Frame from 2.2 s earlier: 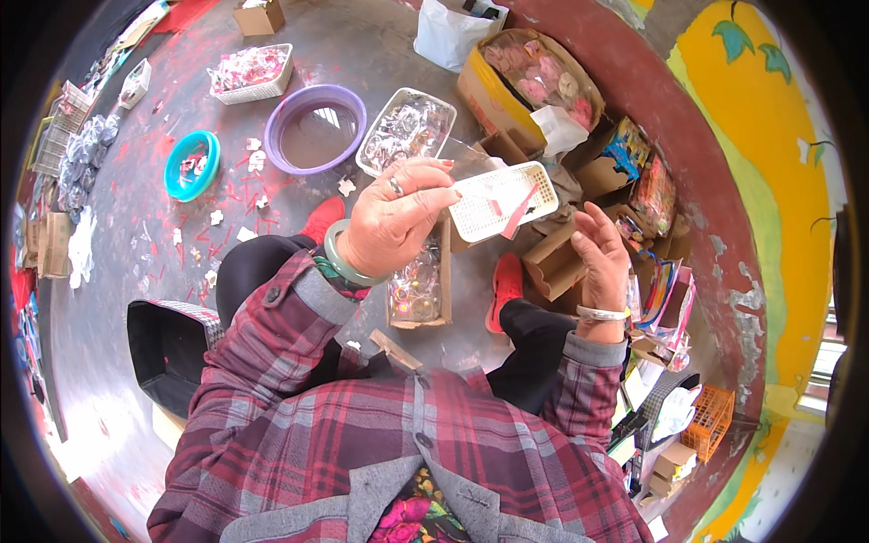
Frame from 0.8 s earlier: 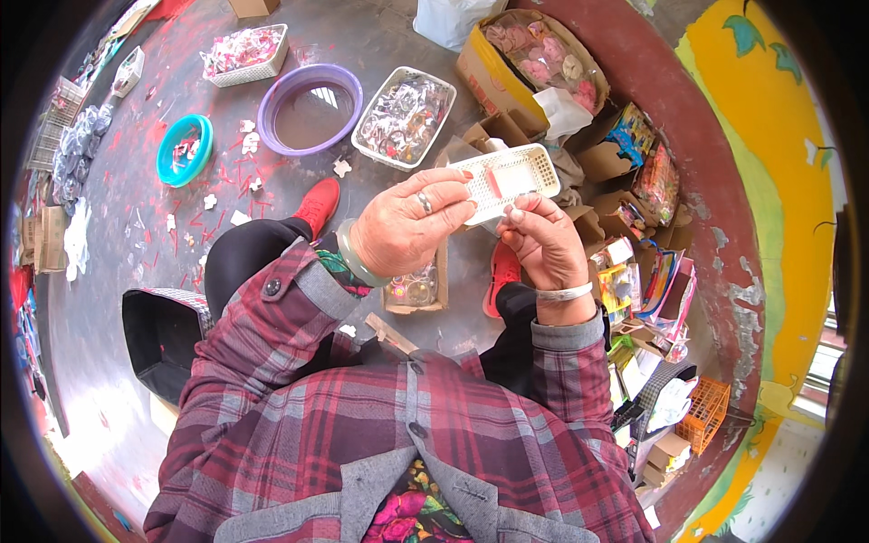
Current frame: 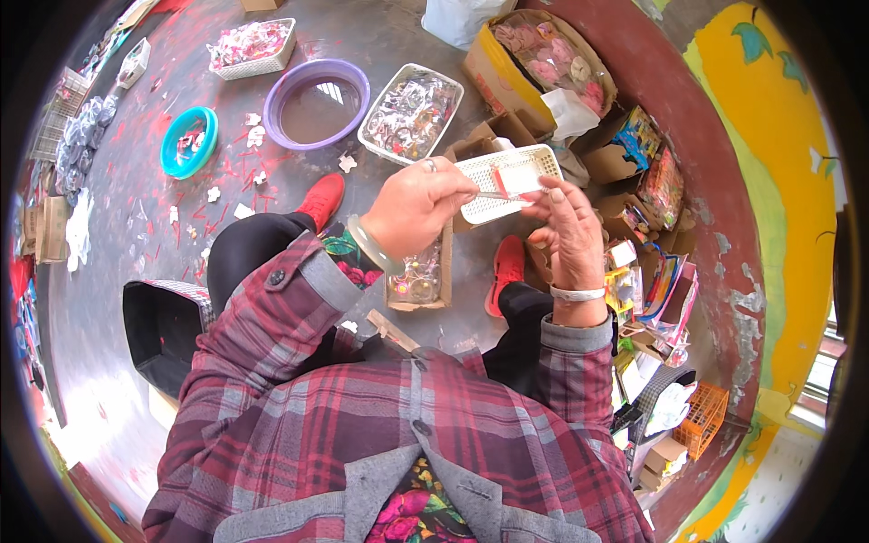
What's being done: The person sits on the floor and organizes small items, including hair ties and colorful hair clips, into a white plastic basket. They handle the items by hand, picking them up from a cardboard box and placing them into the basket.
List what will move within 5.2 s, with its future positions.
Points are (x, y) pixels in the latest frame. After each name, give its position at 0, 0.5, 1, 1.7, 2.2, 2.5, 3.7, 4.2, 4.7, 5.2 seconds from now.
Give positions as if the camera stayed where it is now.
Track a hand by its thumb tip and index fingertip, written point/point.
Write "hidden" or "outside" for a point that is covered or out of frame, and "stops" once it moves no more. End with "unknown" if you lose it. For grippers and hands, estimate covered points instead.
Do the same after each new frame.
small clear zip bag with red strip: (505, 201) (489, 233) (480, 230) (472, 228) (464, 227) (461, 222) hidden (400, 184) (425, 186) (435, 196)
left hand: (460, 198)/(474, 186) (463, 218)/(471, 212) (476, 222)/(483, 216) (459, 217)/(472, 220) (455, 218)/(461, 214) (441, 213)/(456, 206) (421, 198)/(426, 187) (388, 162)/(394, 152) (416, 167)/(420, 159) (425, 177)/(430, 171)
right hand: (554, 190)/(541, 181) (518, 217)/(509, 212) (499, 216)/(497, 219) (484, 221)/(483, 222) (471, 229)/(473, 224) (471, 224)/(477, 220) (436, 202)/(438, 198) (569, 315)/(573, 309) (575, 356)/(576, 351) (542, 312)/(544, 309)

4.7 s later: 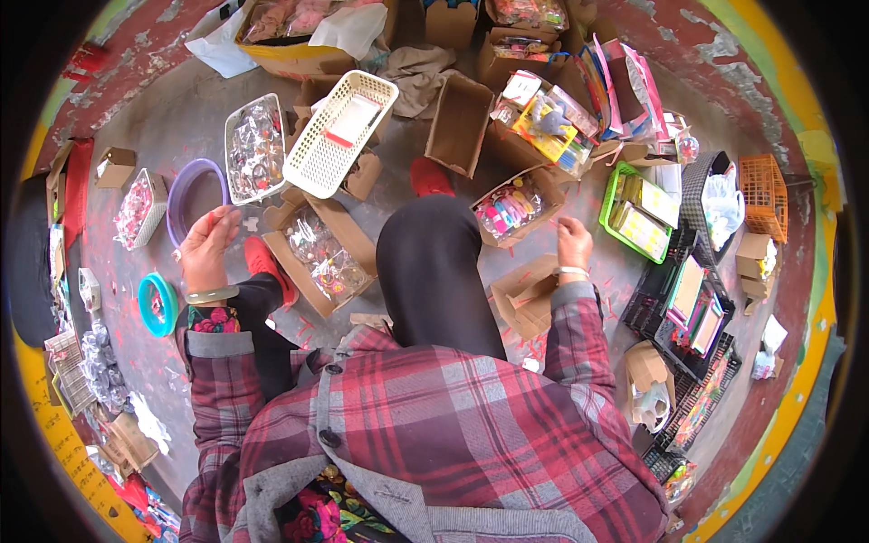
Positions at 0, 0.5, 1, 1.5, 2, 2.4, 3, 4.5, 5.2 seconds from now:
small clear zip bag with red strip: (244, 220) (257, 218) (262, 221) (268, 219) (273, 218) (277, 220) (282, 223) (284, 226) (274, 234)
clear hair tie packet with pink and white header: (509, 208) (509, 208) (511, 200) (509, 199) (507, 203) (510, 200) (510, 201) (522, 206) (404, 120)
hot pink hair tie bundle: hidden hidden hidden hidden hidden hidden hidden (512, 211) (422, 119)
bunch of pastel hair ties: hidden hidden hidden hidden hidden hidden hidden (535, 201) (465, 100)
left hand: (222, 218)/(225, 208) (234, 217)/(238, 207) (238, 218)/(243, 209) (249, 219)/(253, 208) (253, 219)/(257, 208) (260, 222)/(261, 209) (265, 222)/(267, 212) (277, 223)/(280, 208) (263, 212)/(285, 221)
right hand: (562, 226)/(561, 220) (504, 204)/(507, 199) (494, 220)/(490, 209) (500, 233)/(486, 213) (501, 230)/(511, 219) (490, 215)/(498, 213) (492, 214)/(497, 216) (550, 202)/(555, 201) (508, 111)/(498, 90)

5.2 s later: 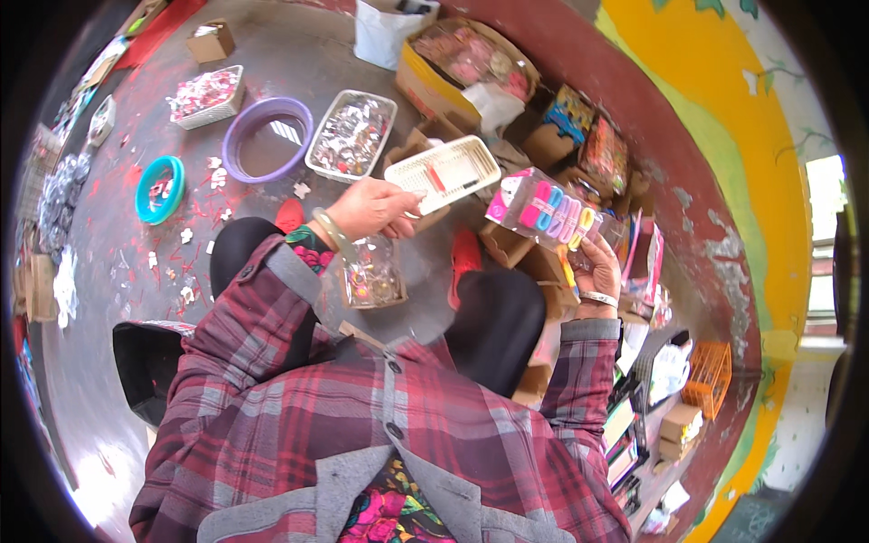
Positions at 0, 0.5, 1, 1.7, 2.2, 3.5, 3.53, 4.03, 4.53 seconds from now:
clear hair tie packet with pink and white header: (543, 210) (427, 136) (413, 138) (412, 142) (420, 147) (425, 129) (414, 135) (378, 120) (379, 129)
hot pink hair tie bundle: (530, 212) (398, 137) (380, 141) (381, 146) (388, 148) hidden hidden (353, 102) (348, 102)
bunch of pastel hair ties: (563, 217) (443, 135) (424, 137) (425, 141) (431, 146) (441, 131) (417, 134) (392, 126) (396, 135)
left hand: (417, 196)/(416, 214) (379, 139)/(391, 137) (361, 143)/(372, 143) (365, 148)/(378, 147) (360, 151)/(369, 154) (372, 137)/(393, 154) (372, 134)/(394, 153) (368, 124)/(383, 131) (358, 130)/(370, 140)
right hand: (586, 239)/(584, 223) (493, 138)/(483, 132) (496, 130)/(488, 133) (489, 134)/(486, 132) (474, 145)/(471, 142) (465, 146)/(462, 126) (458, 151)/(452, 131) (451, 157)/(442, 142) (458, 147)/(464, 138)

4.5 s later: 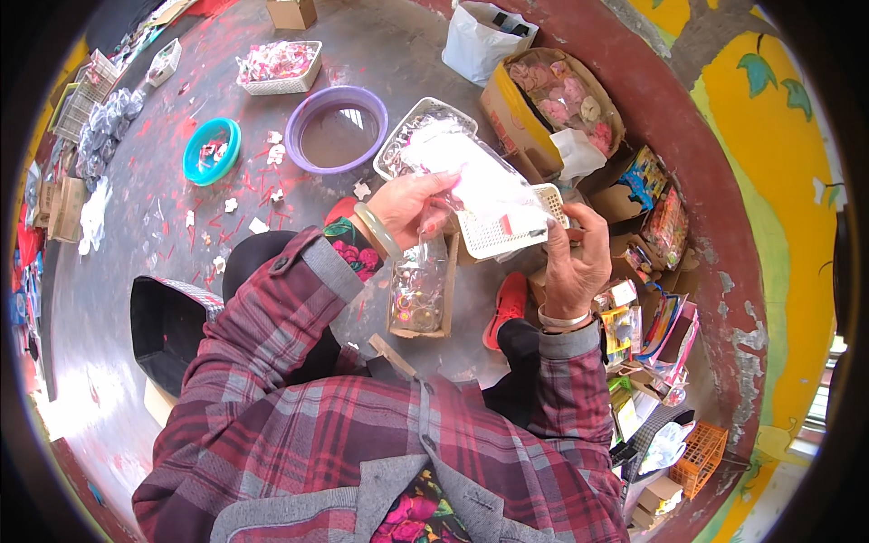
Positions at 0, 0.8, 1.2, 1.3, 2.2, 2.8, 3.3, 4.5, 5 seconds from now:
clear hair tie packet with pink and white header: (475, 176) (470, 154) (470, 156) (471, 161) (442, 162) (458, 118) (460, 134) (428, 146) (448, 144)
hot pink hair tie bundle: (449, 138) (439, 135) (446, 141) (451, 146) (407, 147) (478, 128) (458, 132) (398, 125) (421, 127)
bunch of pastel hair ties: (492, 189) (483, 169) (487, 174) (487, 178) (481, 198) (473, 188) (501, 206) (494, 229) (494, 229)
left hand: (452, 170)/(461, 184) (459, 163)/(480, 169) (467, 176)/(484, 184) (466, 178)/(482, 188) (388, 146)/(411, 146) (462, 124)/(482, 104) (446, 131)/(455, 133) (378, 129)/(387, 122) (395, 131)/(406, 124)
right hand: (554, 222)/(562, 213) (537, 209)/(532, 193) (533, 206)/(524, 193) (529, 206)/(521, 194) (525, 208)/(516, 198) (508, 197)/(491, 177) (528, 207)/(517, 186) (524, 186)/(524, 175) (531, 198)/(522, 190)

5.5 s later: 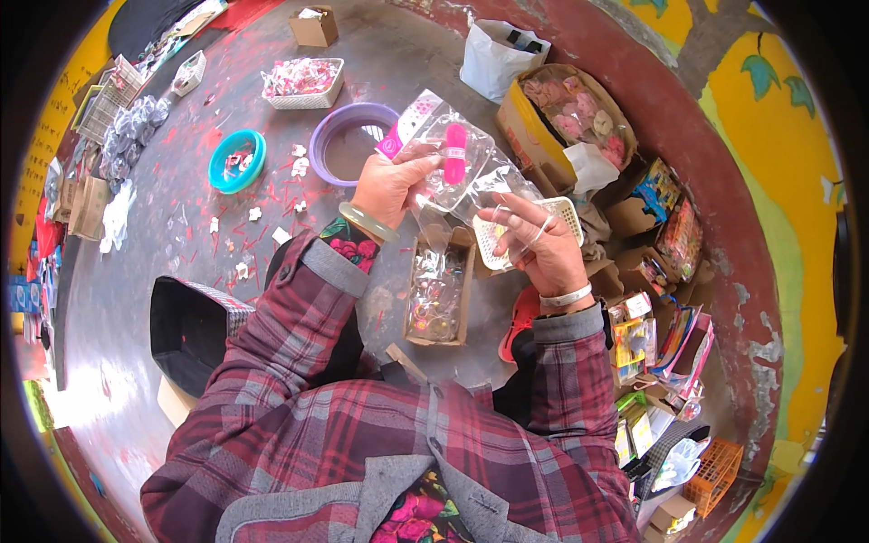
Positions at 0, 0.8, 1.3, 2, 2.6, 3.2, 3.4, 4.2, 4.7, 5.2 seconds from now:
small clear zip bag with red strip: hidden (438, 231) (382, 206) (269, 183) (422, 141) (472, 201) (486, 210) (494, 225) (490, 235) (486, 237)
clear hair tie packet with pink and white header: (462, 166) (466, 171) (383, 131) (266, 166) (305, 185) (345, 205) stops
hot pink hair tie bundle: (455, 153) (473, 174) (489, 195) (490, 203) (524, 209) (519, 220) (524, 238) (505, 251) (495, 257) (492, 260)
left hand: (435, 160)/(437, 149) (462, 193)/(462, 186) (374, 153)/(373, 147) (216, 162)/(242, 159) (414, 150)/(429, 145) (468, 197)/(477, 194) (476, 207)/(481, 200) (481, 209)/(491, 212) (470, 217)/(482, 216) (471, 223)/(480, 218)
right hand: (516, 218)/(500, 197) (500, 222)/(481, 207) (518, 211)/(503, 212) (515, 215)/(505, 210) (544, 207)/(537, 192) (541, 209)/(529, 209) (534, 206)/(528, 208) (514, 218)/(507, 217) (503, 226)/(497, 222) (499, 226)/(493, 224)

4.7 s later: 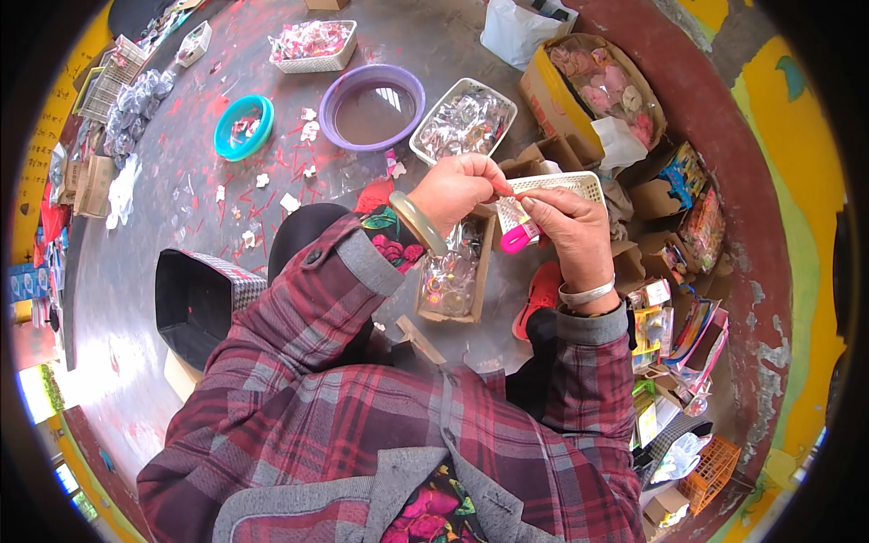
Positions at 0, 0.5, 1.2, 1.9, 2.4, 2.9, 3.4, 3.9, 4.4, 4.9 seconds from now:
hot pink hair tie bundle: (521, 236) (517, 239) (528, 229) (521, 218) (537, 236) (552, 254) (560, 272) (552, 282) (541, 282) (530, 281)
left hand: (494, 189)/(507, 189) (494, 196)/(505, 191) (503, 205)/(510, 197) (506, 195)/(510, 193) (521, 201)/(520, 197) (511, 206)/(517, 196) (517, 222)/(531, 204) (514, 226)/(525, 200) (516, 211)/(527, 196) (501, 195)/(505, 196)
right hand: (532, 203)/(525, 197) (528, 202)/(520, 199) (542, 197)/(535, 190) (514, 216)/(512, 199) (512, 222)/(516, 220) (538, 197)/(528, 193) (533, 223)/(525, 209) (527, 230)/(517, 207) (525, 217)/(520, 208) (514, 227)/(505, 207)

